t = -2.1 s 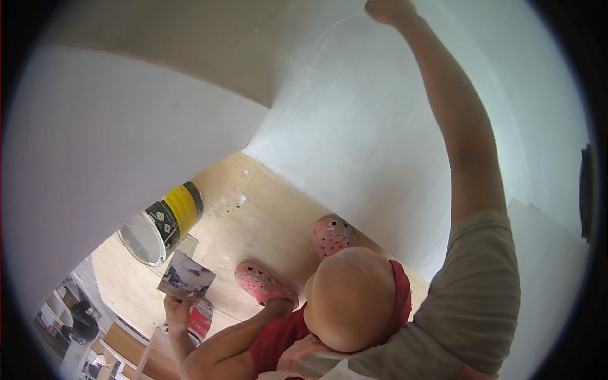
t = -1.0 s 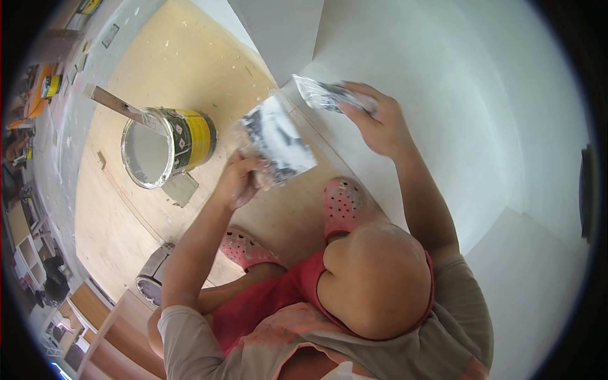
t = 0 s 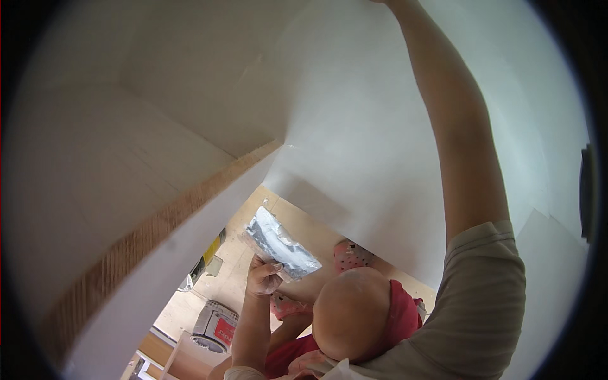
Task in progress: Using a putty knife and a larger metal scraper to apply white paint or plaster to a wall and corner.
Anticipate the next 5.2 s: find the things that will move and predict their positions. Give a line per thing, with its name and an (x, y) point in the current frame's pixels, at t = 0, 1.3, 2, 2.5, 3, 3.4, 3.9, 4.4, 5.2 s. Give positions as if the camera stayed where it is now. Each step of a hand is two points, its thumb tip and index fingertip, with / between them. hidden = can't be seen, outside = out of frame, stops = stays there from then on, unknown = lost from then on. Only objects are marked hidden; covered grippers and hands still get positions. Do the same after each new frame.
small metal putty knife: hidden hidden (300, 126) (376, 2) (331, 139) (341, 259) (452, 39) (450, 30) (429, 15)
wide metal scraper with wooden grip: (280, 245) (284, 246) (282, 246) (280, 243) (264, 244) (275, 247) (253, 248) (266, 244) (263, 252)
left hand: (277, 268)/(277, 239) (282, 268)/(281, 240) (278, 270)/(276, 241) (278, 268)/(277, 237) (265, 271)/(254, 235) (279, 277)/(271, 238) (257, 275)/(248, 237) (268, 269)/(263, 235) (266, 276)/(262, 241)
right hand: outside outside (323, 128)/(305, 123) (393, 7)/outside (349, 154)/(342, 146) (352, 276)/(337, 259) (462, 59)/(449, 39) (459, 50)/(451, 38) (447, 7)/outside

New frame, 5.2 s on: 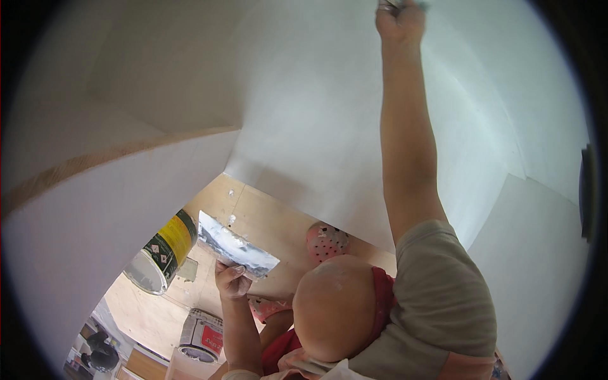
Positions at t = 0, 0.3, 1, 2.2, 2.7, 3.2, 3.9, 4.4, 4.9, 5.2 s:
small metal putty knife: (394, 6) (373, 37) (308, 141) (243, 282) (292, 158) (256, 133) (273, 176) (266, 145) (229, 169) (248, 147)
wide metal scraper with wooden grip: (237, 247) (243, 245) (237, 238) (221, 287) (90, 347) (143, 351) (106, 326) (133, 370) outside (154, 375)
left hand: (242, 271)/(235, 237) (245, 268)/(240, 235) (242, 266)/(232, 228) (237, 310)/(218, 276) (112, 371)/(87, 351) (160, 371)/(137, 351) (124, 349)/(99, 320) outside/(122, 369) outside outside/(141, 377)
right hand: outside outside (328, 149)/(312, 140) (285, 294)/(259, 305) (301, 162)/(296, 143) (256, 125)/(258, 113) (283, 193)/(278, 151) (265, 142)/(270, 127) (237, 163)/(239, 147) (250, 142)/(247, 132)

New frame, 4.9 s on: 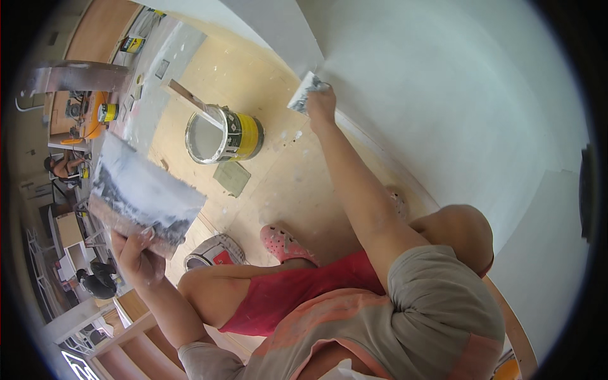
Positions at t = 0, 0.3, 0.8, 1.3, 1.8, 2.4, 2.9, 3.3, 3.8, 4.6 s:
small metal putty knife: (307, 93) (324, 87) (320, 67) outside outside (245, 47) hidden hidden hidden (290, 8)
wide metal scraper with wooden grip: (146, 195) (164, 156) (146, 208) (163, 166) (122, 81) (155, 58) (185, 92) (171, 123) (174, 119) (180, 114)
left hand: (138, 230)/(124, 194) (157, 194)/(149, 158) (145, 238)/(134, 209) (160, 199)/(157, 163) (120, 125)/(122, 85) (171, 103)/(154, 67) (182, 127)/(176, 94) (173, 150)/(173, 131) (181, 147)/(181, 129) (183, 142)/(179, 111)
right hand: (314, 88)/(318, 81) (327, 82)/(325, 78) (322, 62)/(326, 58) outside (151, 2)/outside (268, 26)/(255, 9) unknown

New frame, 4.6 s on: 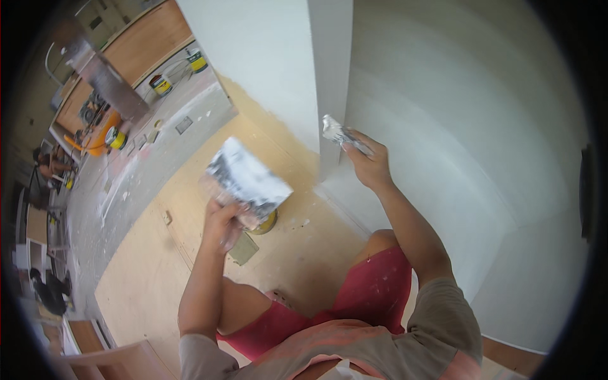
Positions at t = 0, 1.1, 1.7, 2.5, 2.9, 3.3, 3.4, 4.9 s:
small metal putty knife: (343, 136) outside outside outside (356, 75) (312, 35) (312, 67) (332, 183)
wide metal scraper with wooden grip: (246, 183) (235, 180) (221, 189) (228, 195) (246, 186) (233, 190) (224, 197) (192, 224)
left hand: (246, 206)/(243, 180) (237, 204)/(238, 189) (225, 210)/(228, 195) (228, 216)/(233, 201) (243, 213)/(249, 195) (231, 218)/(236, 203) (224, 220)/(227, 205) (199, 250)/(187, 225)
right hand: (343, 155)/(337, 135) outside outside outside (359, 94)/(352, 77) (312, 62)/(322, 34) (325, 92)/(329, 64) (333, 184)/(338, 177)

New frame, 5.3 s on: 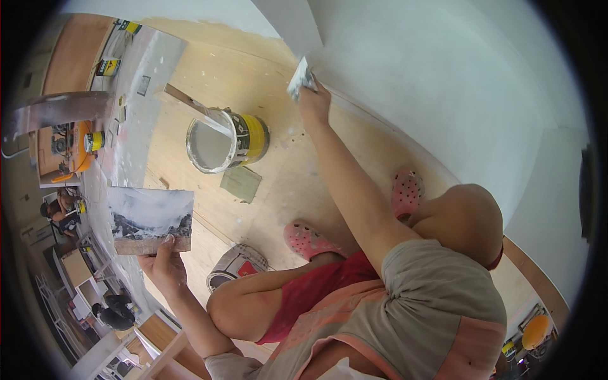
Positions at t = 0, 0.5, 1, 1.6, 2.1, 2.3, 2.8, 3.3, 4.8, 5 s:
small metal putty knife: (302, 80) (317, 68) outside (340, 74) (322, 63) (325, 51) (325, 67) (326, 69) (342, 45) (338, 48)
wide metal scraper with wooden grip: (151, 220) (165, 221) (167, 204) (145, 193) (141, 221) (147, 223) (150, 217) (152, 218) (153, 232) (154, 235)
left hand: (169, 239)/(148, 221) (182, 247)/(158, 225) (183, 233)/(161, 207) (152, 231)/(135, 188) (156, 258)/(131, 216) (161, 258)/(136, 214) (161, 254)/(138, 212) (163, 255)/(141, 213) (167, 266)/(141, 226) (165, 270)/(141, 233)
right hand: (304, 86)/(311, 71) (317, 58)/(317, 57) (234, 14)/(223, 9) (336, 76)/(335, 73) (321, 64)/(320, 63) (329, 52)/(329, 49) (320, 67)/(322, 66) (327, 69)/(327, 66) (338, 52)/(341, 51) (333, 56)/(335, 56)

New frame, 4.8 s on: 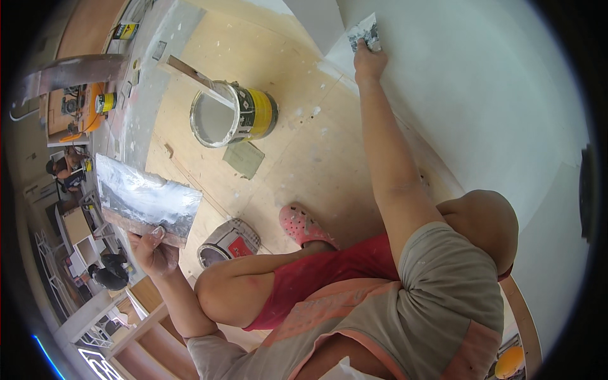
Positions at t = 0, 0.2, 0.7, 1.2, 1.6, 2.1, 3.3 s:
small metal putty knife: (365, 34) (360, 36) (346, 70) (265, 76) (236, 103) (342, 65) (353, 50)
wide metal scraper with wooden grip: (147, 200) (148, 203) (156, 188) (161, 148) (187, 157) (171, 154) (172, 174)
left hand: (156, 235)/(136, 193) (154, 238)/(136, 200) (160, 225)/(143, 184) (179, 176)/(168, 155) (193, 164)/(194, 133) (181, 178)/(182, 164) (183, 197)/(183, 187)
right hand: (359, 40)/(363, 39) (353, 43)/(356, 44) (344, 71)/(347, 67) (276, 92)/(270, 74) (261, 92)/(241, 77) (341, 66)/(343, 61) (358, 46)/(358, 43)

